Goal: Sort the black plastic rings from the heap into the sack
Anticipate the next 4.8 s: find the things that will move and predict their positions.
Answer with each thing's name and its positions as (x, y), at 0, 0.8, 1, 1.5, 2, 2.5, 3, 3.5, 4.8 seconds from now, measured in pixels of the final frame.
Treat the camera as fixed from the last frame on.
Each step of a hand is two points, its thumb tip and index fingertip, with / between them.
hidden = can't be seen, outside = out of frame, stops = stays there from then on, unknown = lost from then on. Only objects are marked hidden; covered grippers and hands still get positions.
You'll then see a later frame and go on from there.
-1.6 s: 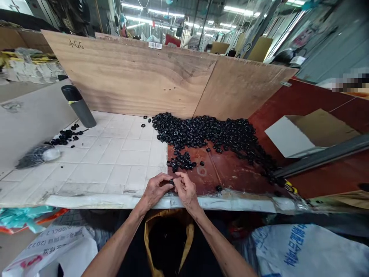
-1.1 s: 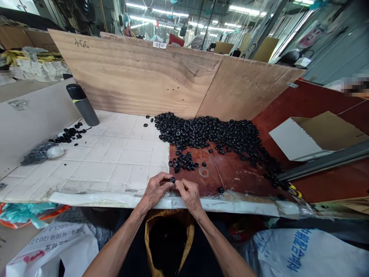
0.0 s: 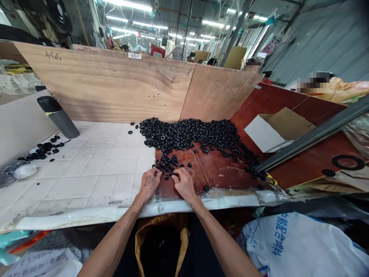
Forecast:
black plastic ring: (157, 172) (157, 179) (158, 180) (160, 181) (162, 181) (164, 180) (162, 179) (162, 180) hidden
left hand: (161, 172)/(162, 176) (157, 183)/(159, 174) (158, 184)/(159, 175) (161, 187)/(161, 178) (162, 184)/(162, 180) (164, 184)/(165, 181) (162, 183)/(163, 180) (161, 184)/(162, 180) (161, 176)/(160, 172)
right hand: (175, 176)/(173, 172) (163, 193)/(162, 189) (167, 183)/(166, 185) (165, 183)/(165, 179) (165, 182)/(164, 180) (165, 180)/(165, 180) (166, 180)/(167, 188) (166, 182)/(165, 184) (170, 177)/(169, 173)

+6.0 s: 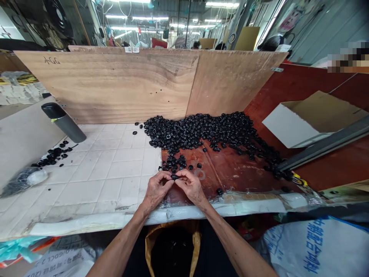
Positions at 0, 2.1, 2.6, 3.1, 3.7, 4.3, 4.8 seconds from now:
black plastic ring: (174, 177) (172, 179) (171, 180) (176, 199) hidden hidden hidden
left hand: (172, 181)/(172, 181) (173, 183)/(170, 178) (172, 185)/(171, 180) (175, 202)/(174, 195) (157, 182)/(153, 174) (164, 182)/(166, 176) (167, 182)/(166, 174)

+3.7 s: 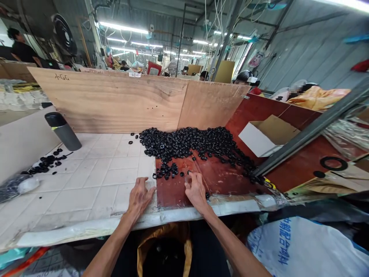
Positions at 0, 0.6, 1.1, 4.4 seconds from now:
left hand: (153, 187)/(149, 179) (159, 187)/(161, 181) (162, 186)/(161, 179) (162, 183)/(163, 181)
right hand: (188, 183)/(187, 174) (178, 181)/(176, 178) (166, 184)/(165, 181) (164, 182)/(163, 184)

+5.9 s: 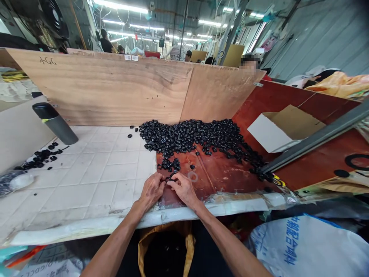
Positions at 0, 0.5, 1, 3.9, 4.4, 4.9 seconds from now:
left hand: (163, 182)/(165, 179) (167, 182)/(168, 178) (170, 184)/(168, 179) (166, 185)/(168, 181) (163, 213)/(162, 211) (162, 176)/(164, 164)

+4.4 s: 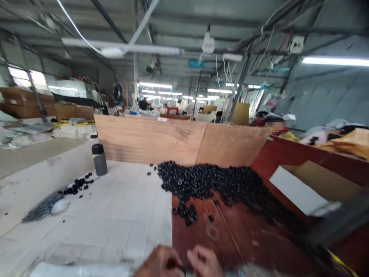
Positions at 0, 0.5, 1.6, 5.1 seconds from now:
left hand: (180, 271)/(178, 268) (179, 220)/(182, 205) (177, 226)/(179, 221) (186, 225)/(182, 224)
right hand: (190, 242)/(194, 256) (189, 226)/(188, 215) (190, 230)/(183, 224) unknown

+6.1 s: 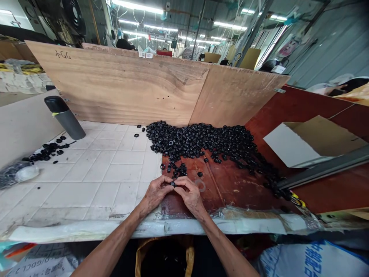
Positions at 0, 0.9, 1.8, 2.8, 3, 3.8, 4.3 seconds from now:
black plastic ring: (173, 184) (175, 185) (173, 183) (169, 226) (170, 224) hidden hidden
left hand: (174, 187)/(173, 184) (173, 188)/(175, 185) (172, 186)/(172, 182) (169, 231)/(170, 228) (170, 232)/(170, 226) (174, 181)/(174, 177) (172, 186)/(175, 179)
right hand: (177, 187)/(175, 186) (179, 183)/(178, 192) (176, 187)/(176, 190) (173, 225)/(172, 228) (173, 229)/(172, 226) (182, 180)/(179, 177) (181, 183)/(178, 177)

